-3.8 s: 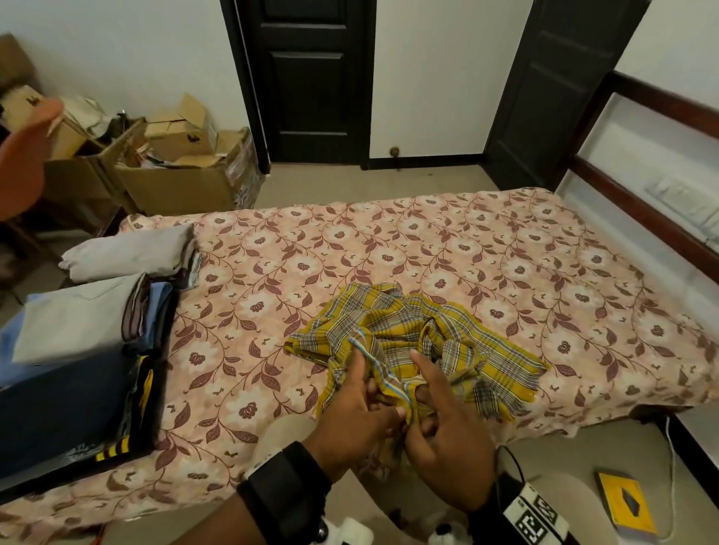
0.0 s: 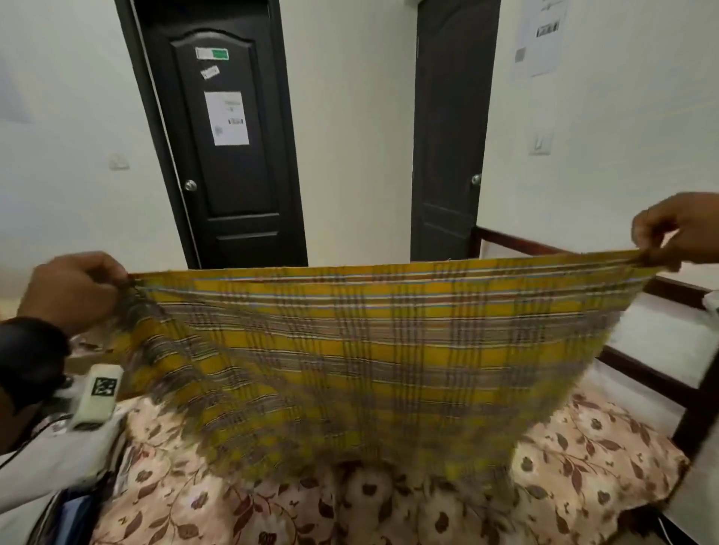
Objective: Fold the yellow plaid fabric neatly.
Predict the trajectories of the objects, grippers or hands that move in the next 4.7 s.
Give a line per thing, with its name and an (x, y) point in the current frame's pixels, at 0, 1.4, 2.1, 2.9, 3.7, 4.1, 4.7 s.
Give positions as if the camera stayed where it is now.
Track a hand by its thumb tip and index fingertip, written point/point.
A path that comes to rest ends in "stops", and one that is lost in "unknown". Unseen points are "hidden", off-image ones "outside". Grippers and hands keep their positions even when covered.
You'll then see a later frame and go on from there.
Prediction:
yellow plaid fabric: hidden hidden hidden (368, 485) (375, 541) (366, 537) outside

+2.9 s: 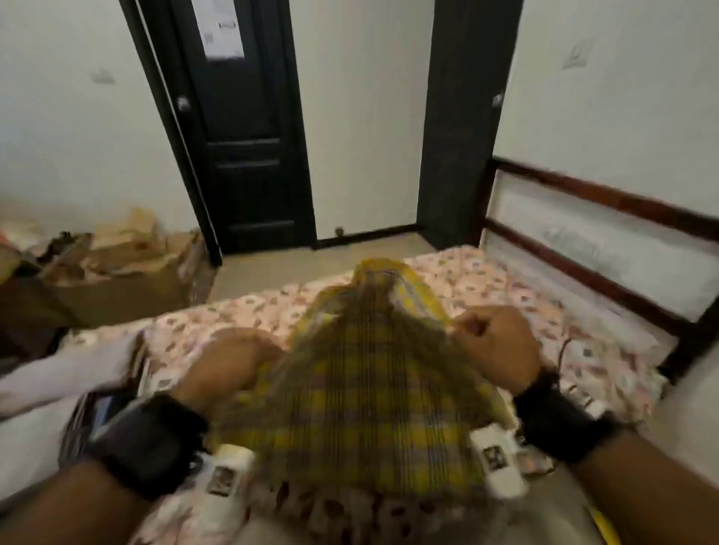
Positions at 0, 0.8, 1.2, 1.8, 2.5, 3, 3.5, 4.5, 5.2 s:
yellow plaid fabric: (365, 388) (371, 436) (363, 434) (358, 454) (351, 478) (338, 490) (342, 463) (315, 437) (344, 288)
left hand: (287, 351)/(290, 355) (361, 478)/(361, 482) (340, 484)/(332, 465) (285, 491)/(271, 471) (222, 491)/(204, 480) (224, 520)/(203, 515) (244, 530)/(230, 521) (155, 438)/(143, 440) (177, 164)/(178, 164)
right hand: (453, 328)/(462, 342) (367, 496)/(365, 498) (390, 435)/(388, 435) (404, 386)/(406, 376) (385, 421)/(376, 397) (306, 505)/(303, 454) (255, 499)/(238, 506) (416, 349)/(414, 349) (492, 152)/(503, 168)

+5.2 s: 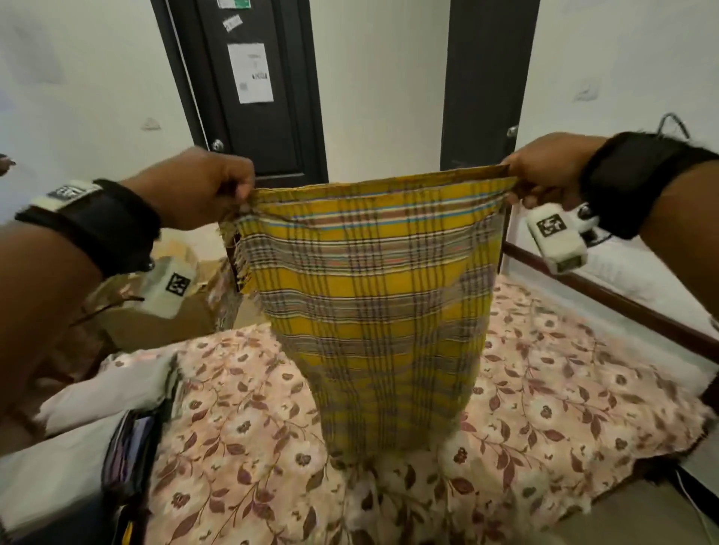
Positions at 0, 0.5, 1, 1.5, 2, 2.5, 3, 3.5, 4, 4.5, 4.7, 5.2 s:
yellow plaid fabric: (376, 309) (394, 243) (417, 481) (420, 464) (413, 451) (411, 441) (370, 464) (330, 449) (335, 471) (335, 471) (335, 471) (342, 472)
left hand: (233, 202)/(236, 202) (296, 122)/(283, 127) outside (311, 515)/(317, 519) (359, 407)/(350, 391) (362, 469)/(360, 476) (271, 391)/(270, 379) (253, 506)/(258, 493) (345, 533)/(329, 499) (331, 458)/(324, 433) (300, 448)/(278, 430) (283, 441)/(278, 438)
right hand: (509, 185)/(520, 198) (518, 132)/(501, 123) outside/(552, 527) outside/(547, 523) (458, 398)/(471, 395) (478, 472)/(483, 479) (448, 363)/(450, 347) (422, 442)/(417, 426) (360, 511)/(368, 469) (328, 449)/(331, 422) (361, 430)/(377, 399) (368, 410)/(371, 401)

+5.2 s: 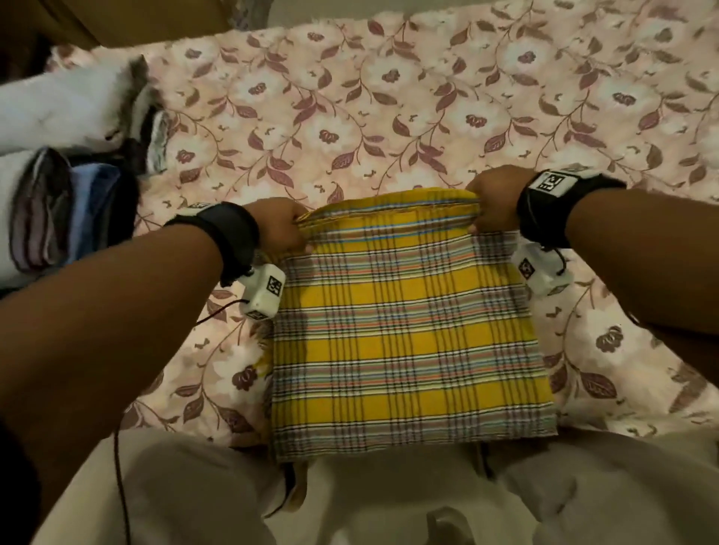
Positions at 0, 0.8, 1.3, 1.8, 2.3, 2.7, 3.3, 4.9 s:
yellow plaid fabric: (404, 326) (395, 332) (394, 317) (394, 317) (390, 322) (387, 325) (405, 339) (410, 321)
left hand: (313, 248)/(306, 240) (312, 395)/(311, 364) (405, 319)/(392, 273) (413, 359)/(399, 301) (281, 349)/(254, 344) (284, 343)/(287, 370) (302, 299)/(291, 317) (289, 355)/(283, 335)
right hand: (467, 230)/(475, 215) (511, 375)/(502, 336) (412, 319)/(437, 270) (403, 344)/(427, 286) (515, 337)/(521, 341) (508, 332)/(514, 344) (528, 297)/(538, 309) (466, 274)/(471, 242)

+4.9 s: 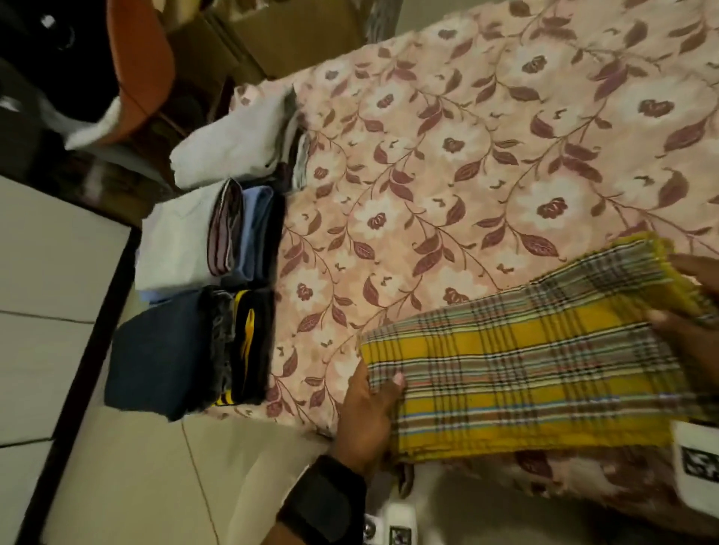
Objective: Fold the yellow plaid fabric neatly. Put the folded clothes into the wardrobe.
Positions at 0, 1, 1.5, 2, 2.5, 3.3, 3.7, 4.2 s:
yellow plaid fabric: (534, 360) (330, 283) (348, 284) stops
pale wardrobe door with black handle: (39, 376) (39, 376) (39, 376) (39, 376) (39, 376) (39, 376) (39, 376) outside
pale wardrobe door with black handle and lock: (56, 253) (56, 253) (56, 253) (56, 253) (56, 253) (56, 253) (56, 253) outside
left hand: (398, 375)/(394, 354) (335, 337)/(304, 315) (369, 384)/(340, 344) (49, 525)/(81, 493) outside outside outside outside
right hand: (618, 316)/(631, 276) (311, 265)/(304, 234) (288, 275)/(293, 241) (122, 440)/(159, 403) outside outside outside outside

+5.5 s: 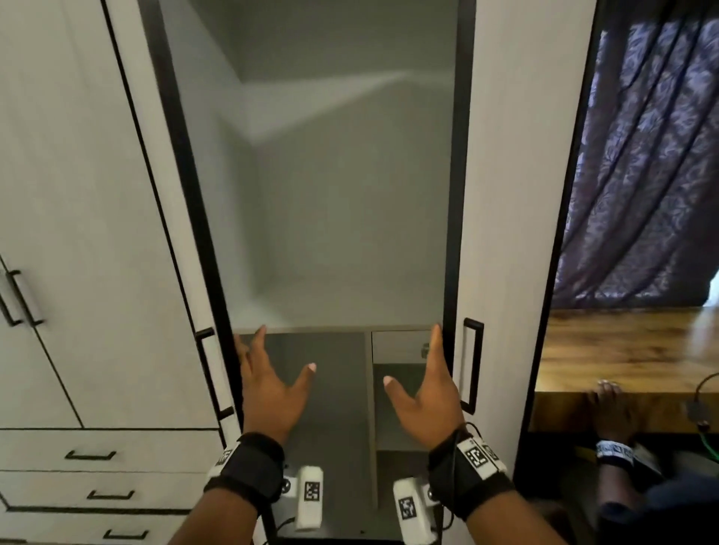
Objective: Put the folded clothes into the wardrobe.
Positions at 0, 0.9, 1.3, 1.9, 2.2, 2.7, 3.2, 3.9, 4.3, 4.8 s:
pale wardrobe door with black handle: (180, 247) outside outside outside outside outside outside outside outside hidden
pale wardrobe door with black handle and lock: (511, 247) (669, 376) outside stops
left hand: (308, 362)/(261, 326) (332, 420)/(311, 384) outside/(442, 525) outside unknown
right hand: (386, 374)/(439, 320) (531, 418)/(622, 407) outside unknown

